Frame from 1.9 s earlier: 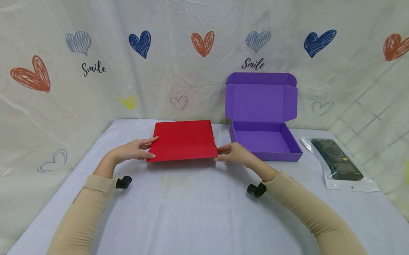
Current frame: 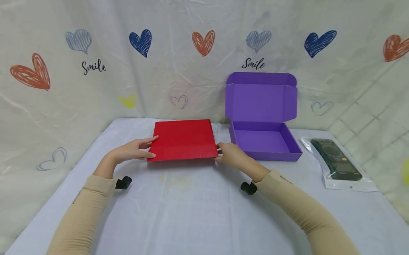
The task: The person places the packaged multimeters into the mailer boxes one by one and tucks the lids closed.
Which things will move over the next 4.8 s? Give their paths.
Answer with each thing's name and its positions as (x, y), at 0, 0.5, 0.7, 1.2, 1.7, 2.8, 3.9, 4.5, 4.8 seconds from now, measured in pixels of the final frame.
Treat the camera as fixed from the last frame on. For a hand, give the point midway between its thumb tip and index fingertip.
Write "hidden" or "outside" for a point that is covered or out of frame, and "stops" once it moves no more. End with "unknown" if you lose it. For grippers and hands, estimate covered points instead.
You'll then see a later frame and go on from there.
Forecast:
left hand: (161, 146) (161, 146) (161, 146) (158, 143) (158, 143) (159, 144) (153, 152) stops
right hand: (221, 155) (220, 156) (218, 153) (214, 151) stops

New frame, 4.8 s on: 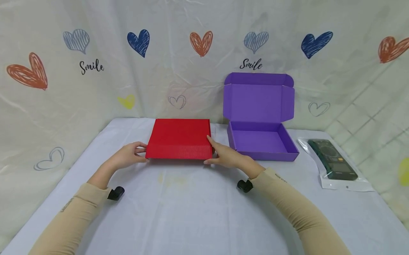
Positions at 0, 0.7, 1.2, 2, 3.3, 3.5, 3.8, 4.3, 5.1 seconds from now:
left hand: (153, 154) (152, 155) (153, 148) (161, 140) (164, 143) stops

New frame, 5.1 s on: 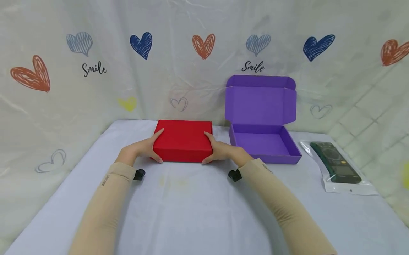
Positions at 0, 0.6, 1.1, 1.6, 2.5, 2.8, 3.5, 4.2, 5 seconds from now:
left hand: (168, 144) (168, 144) (168, 144) (166, 143) (166, 143) (166, 142) (164, 142) (164, 142) (166, 124)
right hand: (208, 147) (208, 146) (209, 146) (208, 145) (208, 146) (209, 147) (209, 147) (209, 149) (225, 143)

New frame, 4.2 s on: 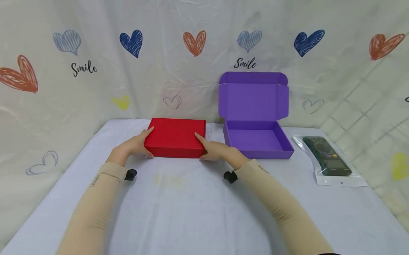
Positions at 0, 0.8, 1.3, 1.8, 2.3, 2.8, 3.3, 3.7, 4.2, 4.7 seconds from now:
left hand: (158, 140) (159, 123) (172, 116) (191, 115) (211, 117) (225, 119) (232, 125) (234, 130) (237, 133) (239, 139)
right hand: (203, 146) (218, 141) (242, 131) (278, 115) (312, 110) (327, 115) (330, 125) (326, 130) (323, 142) (324, 146)

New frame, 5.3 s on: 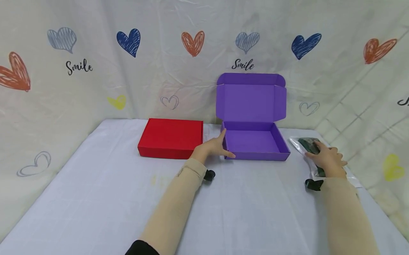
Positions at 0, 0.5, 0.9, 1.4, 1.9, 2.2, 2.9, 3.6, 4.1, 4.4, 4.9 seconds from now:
multimeter in plastic bag: (322, 159) (323, 155) (323, 149) (321, 140) (309, 133) (298, 130) (279, 130) (260, 132) (257, 134) stops
right hand: (319, 146) (319, 143) (319, 135) (316, 128) (304, 124) (294, 121) (275, 124) (258, 132) (255, 135) (254, 136) (253, 138)

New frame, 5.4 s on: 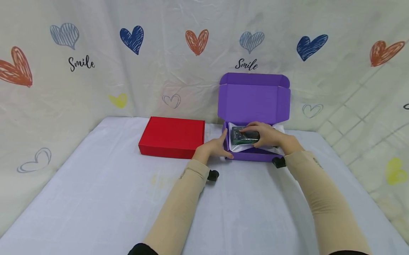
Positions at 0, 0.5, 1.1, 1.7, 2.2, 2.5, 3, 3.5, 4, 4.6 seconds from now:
multimeter in plastic bag: (256, 138) (253, 140) (251, 141) (252, 141) (251, 142) (251, 142) (250, 143) stops
left hand: (236, 142) (235, 142) (235, 142) (237, 142) (237, 142) (236, 142) (235, 143) (234, 144) (234, 132) (222, 115)
right hand: (253, 139) (249, 141) (248, 142) (248, 142) (245, 142) unknown

